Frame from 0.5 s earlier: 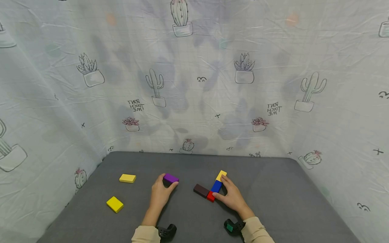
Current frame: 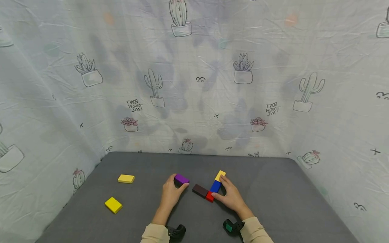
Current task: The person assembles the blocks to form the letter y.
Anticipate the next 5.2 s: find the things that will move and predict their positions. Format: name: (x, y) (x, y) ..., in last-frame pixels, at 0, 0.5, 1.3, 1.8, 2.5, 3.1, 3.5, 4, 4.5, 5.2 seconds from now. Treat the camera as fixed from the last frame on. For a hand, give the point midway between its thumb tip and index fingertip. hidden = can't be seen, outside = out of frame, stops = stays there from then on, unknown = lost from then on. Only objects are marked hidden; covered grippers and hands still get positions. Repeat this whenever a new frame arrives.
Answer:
purple block: (182, 179) (187, 180) stops
left hand: (179, 180) (185, 181) (186, 183) (186, 184) (184, 184) (175, 191) (160, 197) (135, 198) (105, 203) (111, 204)

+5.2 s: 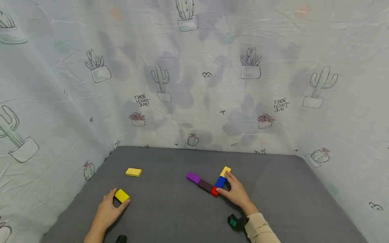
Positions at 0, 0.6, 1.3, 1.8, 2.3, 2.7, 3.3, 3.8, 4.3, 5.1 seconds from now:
bright yellow block: (122, 196) (122, 196) (122, 196) (123, 196) (128, 197) (138, 199) (156, 202) (183, 204) (205, 207) (208, 204)
left hand: (119, 196) (118, 198) (118, 198) (119, 198) (125, 199) (135, 201) (155, 205) (182, 205) (204, 208) (208, 204)

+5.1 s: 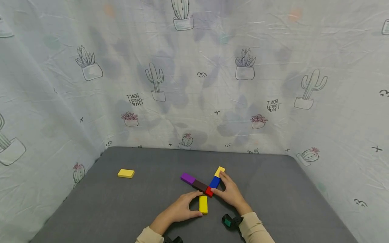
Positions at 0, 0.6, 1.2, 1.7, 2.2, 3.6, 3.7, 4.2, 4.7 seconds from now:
left hand: (202, 205) (200, 204) (201, 202) (201, 202) (200, 199) (136, 175) (128, 175) (118, 176) (119, 176)

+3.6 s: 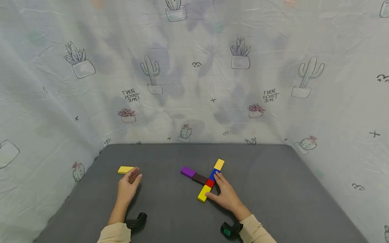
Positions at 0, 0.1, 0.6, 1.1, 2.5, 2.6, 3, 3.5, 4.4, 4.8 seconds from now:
pale yellow block: (125, 169) (125, 169) (125, 169) (126, 169) (128, 172) (129, 172) (133, 176) (151, 180) (186, 207) (191, 211)
left hand: (136, 172) (129, 172) (118, 174) (120, 173) (122, 176) (122, 176) (127, 178) (146, 181) (183, 206) (190, 211)

